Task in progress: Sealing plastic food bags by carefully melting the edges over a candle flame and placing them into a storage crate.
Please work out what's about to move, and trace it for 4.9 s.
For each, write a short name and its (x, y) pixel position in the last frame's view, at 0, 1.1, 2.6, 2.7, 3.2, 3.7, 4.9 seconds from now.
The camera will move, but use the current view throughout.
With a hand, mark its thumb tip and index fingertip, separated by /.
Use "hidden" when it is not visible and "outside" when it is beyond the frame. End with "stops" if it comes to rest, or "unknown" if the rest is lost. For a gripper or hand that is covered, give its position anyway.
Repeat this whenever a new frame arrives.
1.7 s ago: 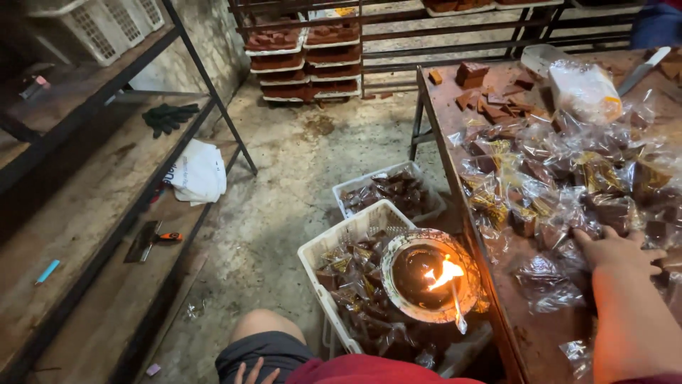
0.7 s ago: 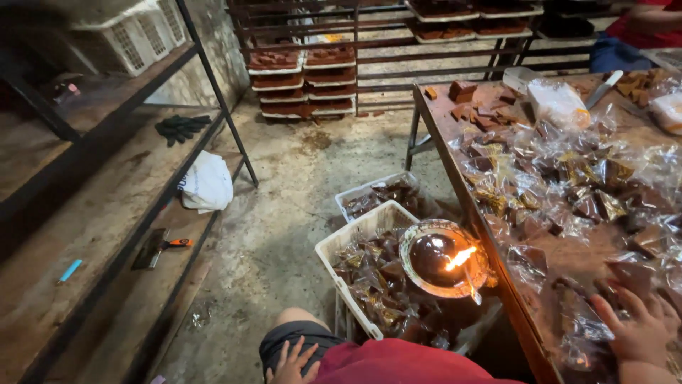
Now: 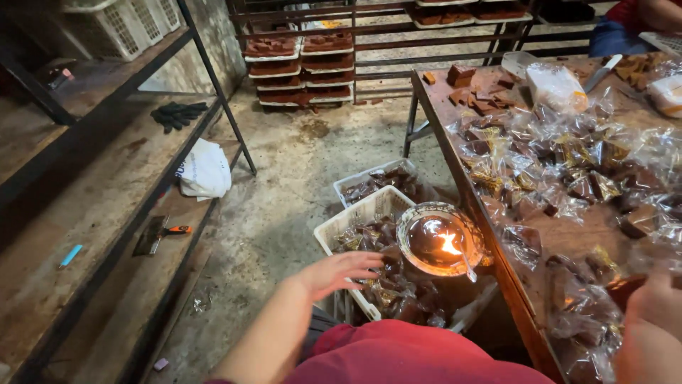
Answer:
clear bag with brown cake wedge: (652, 265) (419, 295) (436, 287) (442, 275) (452, 272) (433, 305) hidden
clear bag with brown cake wedge: (567, 292) (567, 292) (567, 292) (567, 292) (567, 292) (567, 292) (423, 288)
left hand: (365, 256)/(381, 258) (415, 295)/(399, 263) (450, 306)/(438, 301) (451, 286)/(445, 294) (454, 278)/(454, 288) (438, 293)/(433, 278) (418, 289)/(412, 271)
right hand: (665, 255)/(668, 284) (437, 291)/(448, 297) (496, 253)/(490, 263) (499, 250)/(491, 260) (472, 258)/(466, 265) (441, 291)/(444, 303) (459, 274)/(459, 275)

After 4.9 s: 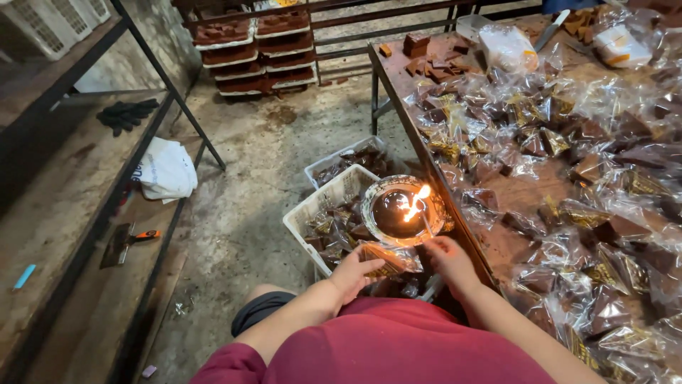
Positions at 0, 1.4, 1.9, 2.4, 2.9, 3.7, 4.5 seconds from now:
clear bag with brown cake wedge: (390, 260) (396, 269) (391, 265) (396, 269) (396, 277) (400, 265) (404, 263)
left hand: (385, 262)/(379, 245) (389, 260)/(386, 258) (378, 251)/(375, 250) (400, 294)/(392, 274) (403, 293)/(400, 274) (405, 281)/(398, 273) (411, 259)/(410, 273)
right hand: (423, 242)/(425, 243) (401, 261)/(415, 223) (407, 255)/(413, 264) (426, 236)/(421, 237) (404, 260)/(396, 264) (426, 237)/(423, 240) (415, 238)/(410, 251)

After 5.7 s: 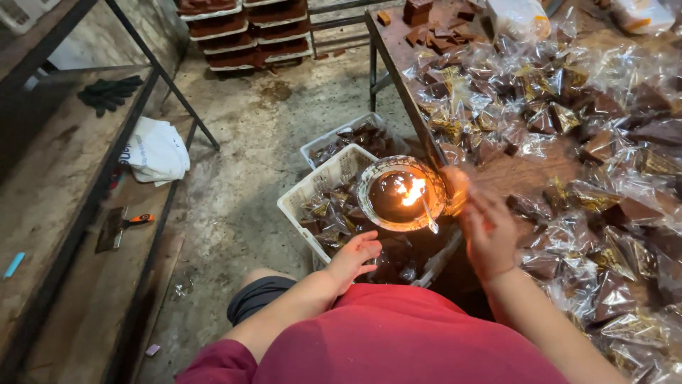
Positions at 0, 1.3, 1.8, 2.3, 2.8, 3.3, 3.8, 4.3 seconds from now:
clear bag with brown cake wedge: (458, 190) (394, 260) (392, 266) (392, 262) (403, 248) (398, 238) (391, 266) hidden
left hand: (379, 246)/(374, 234) (388, 262)/(381, 246) (389, 254)/(385, 254) (407, 281)/(393, 252) (403, 271)/(400, 256) (402, 244)/(402, 249) (394, 262)/(391, 241) (322, 242)/(310, 230)
right hand: (468, 208)/(469, 192) (393, 254)/(387, 252) (403, 243)/(399, 233) (405, 238)/(406, 245) (447, 207)/(441, 207) (423, 218)/(419, 221) (400, 257)/(406, 267) (400, 260)/(406, 264)

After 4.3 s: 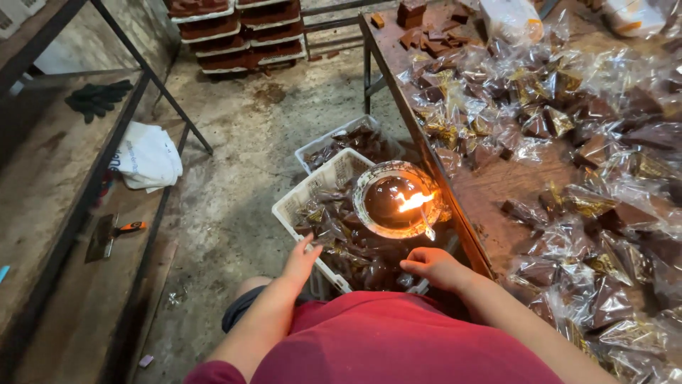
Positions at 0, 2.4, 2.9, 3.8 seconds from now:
right hand: (402, 265)/(407, 269) (481, 297)/(502, 276) stops

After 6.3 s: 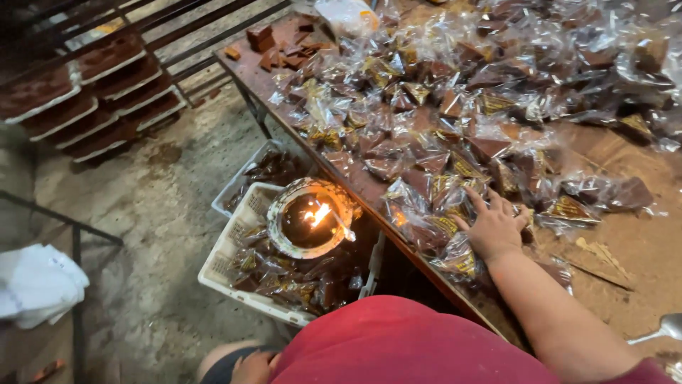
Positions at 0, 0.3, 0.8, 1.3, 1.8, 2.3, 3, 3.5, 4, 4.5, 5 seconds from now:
clear bag with brown cake wedge: hidden hidden (468, 172) (314, 275) (316, 270) (327, 282) (319, 253) (331, 262) (314, 292) hidden hidden
clear bag with brown cake wedge: hidden hidden hidden hidden hidden hidden hidden hidden hidden (394, 182) (320, 272)
left hand: (280, 351)/(280, 356) (276, 346)/(278, 350) (278, 343)/(276, 341) (310, 282)/(303, 267) (313, 276)/(303, 264) (331, 291)/(325, 266) (315, 253)/(332, 260) (328, 271)/(329, 265) (305, 276)/(298, 269) (302, 280)/(303, 269) (310, 287)/(304, 272)
right hand: (452, 215)/(468, 187) (454, 209)/(470, 190) (456, 161)/(465, 170) (328, 251)/(323, 256) (324, 263)/(317, 251) (321, 263)/(332, 272) (344, 217)/(340, 221) (322, 240)/(328, 244) (336, 231)/(341, 229) (397, 174)/(400, 176) (331, 250)/(327, 243)

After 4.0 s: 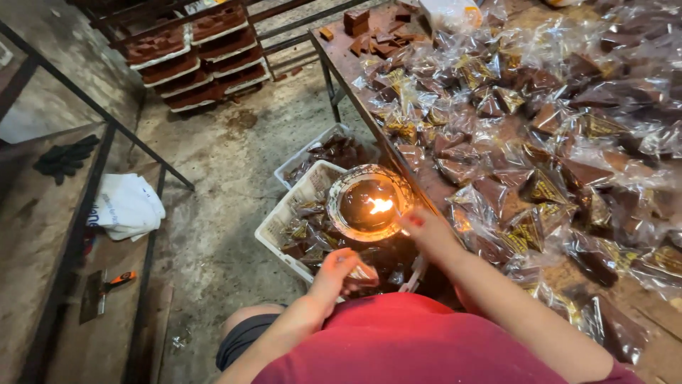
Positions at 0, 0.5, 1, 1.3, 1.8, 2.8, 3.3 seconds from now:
clear bag with brown cake wedge: hidden (468, 190) (372, 260) (367, 252) (362, 268) (371, 270) (367, 260)
right hand: (395, 224)/(400, 224) (474, 182)/(476, 185) (387, 241)/(384, 234) (389, 236)/(386, 235) (371, 263)/(374, 261) (382, 245)/(395, 200) (378, 248)/(385, 256)

